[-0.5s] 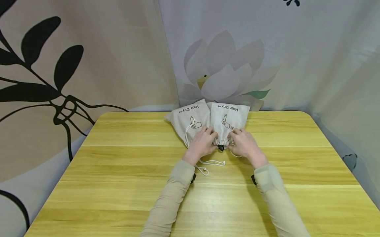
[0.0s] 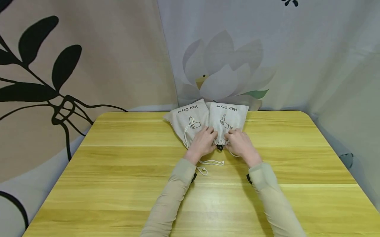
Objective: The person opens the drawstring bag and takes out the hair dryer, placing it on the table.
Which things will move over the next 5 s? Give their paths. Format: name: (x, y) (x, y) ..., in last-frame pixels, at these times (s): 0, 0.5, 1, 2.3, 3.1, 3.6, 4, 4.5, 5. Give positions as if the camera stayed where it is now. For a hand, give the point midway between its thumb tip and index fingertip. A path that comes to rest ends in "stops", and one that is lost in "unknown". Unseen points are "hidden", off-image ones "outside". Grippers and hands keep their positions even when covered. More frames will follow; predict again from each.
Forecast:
right hand: (222, 143) (224, 143) (227, 141) (236, 138) (236, 140) (240, 141) (245, 139) (251, 140) (253, 141)

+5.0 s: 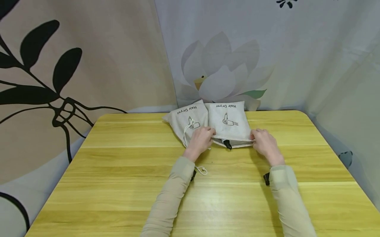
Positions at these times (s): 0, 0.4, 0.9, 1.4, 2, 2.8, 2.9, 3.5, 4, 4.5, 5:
beige drawstring hair dryer bag: (229, 123) (228, 123) (228, 122) (228, 122) (228, 122) (229, 123) (229, 122) (232, 125) (238, 130) (239, 132) (239, 133)
white hair dryer with black cord: (227, 144) (227, 144) (227, 144) (226, 138) (227, 138) (234, 142) (235, 142) (246, 147) (258, 150) (257, 148) (261, 148)
left hand: (209, 137) (211, 137) (213, 135) (213, 138) (213, 138) (216, 139) (217, 140) (225, 146) (234, 148) (217, 124) (213, 122)
right hand: (251, 141) (244, 144) (226, 144) (221, 140) (223, 141) (230, 144) (231, 144) (242, 149) (253, 152) (248, 148) (252, 147)

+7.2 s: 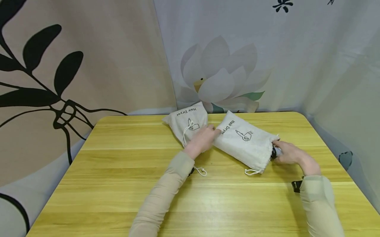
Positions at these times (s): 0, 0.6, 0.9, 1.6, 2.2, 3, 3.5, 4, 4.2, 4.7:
beige drawstring hair dryer bag: (245, 141) (245, 141) (244, 141) (243, 140) (244, 140) (242, 139) (240, 136) stops
white hair dryer with black cord: (276, 152) (272, 150) (271, 149) (271, 152) (271, 152) (266, 154) (258, 154) stops
left hand: (214, 135) (226, 140) (226, 141) (227, 142) (229, 144) (228, 143) (226, 138) (229, 144) stops

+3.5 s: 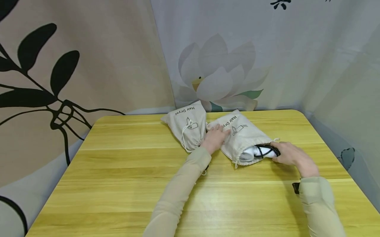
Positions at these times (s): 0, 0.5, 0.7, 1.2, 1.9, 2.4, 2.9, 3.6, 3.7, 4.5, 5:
left hand: (224, 137) (228, 143) (226, 146) (227, 144) (227, 142) unknown
right hand: (266, 152) (264, 152) (264, 153) (264, 152) (264, 151) (264, 153) (264, 152) (264, 154) (264, 154) (271, 160) (275, 159)

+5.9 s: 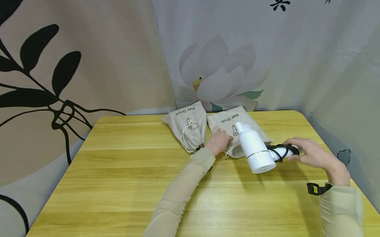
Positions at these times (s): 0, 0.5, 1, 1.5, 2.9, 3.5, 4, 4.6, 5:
beige drawstring hair dryer bag: (235, 130) (235, 133) (238, 134) (238, 134) (237, 133) (238, 134) (242, 134) (245, 134) (246, 135)
beige drawstring hair dryer bag: (188, 125) (188, 125) (188, 125) (188, 125) (188, 125) (189, 125) (189, 126) (194, 126) (200, 126)
white hair dryer with black cord: (259, 149) (256, 135) (266, 124) (278, 123) (283, 127) stops
left hand: (226, 143) (232, 148) (231, 149) (231, 150) (208, 135) (195, 144) (192, 146) (195, 147) (198, 147)
right hand: (281, 153) (275, 147) (277, 142) (283, 143) (235, 141) (234, 146) (235, 145) (233, 143) (209, 142)

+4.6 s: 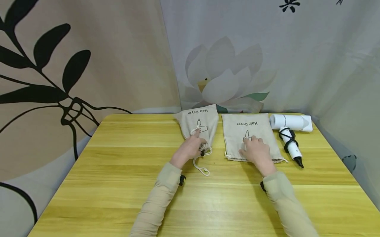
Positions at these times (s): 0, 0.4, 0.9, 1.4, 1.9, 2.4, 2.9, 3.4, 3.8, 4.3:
right hand: (237, 145) (213, 143) (208, 145) (207, 144) (209, 143) (211, 143) (214, 144) stops

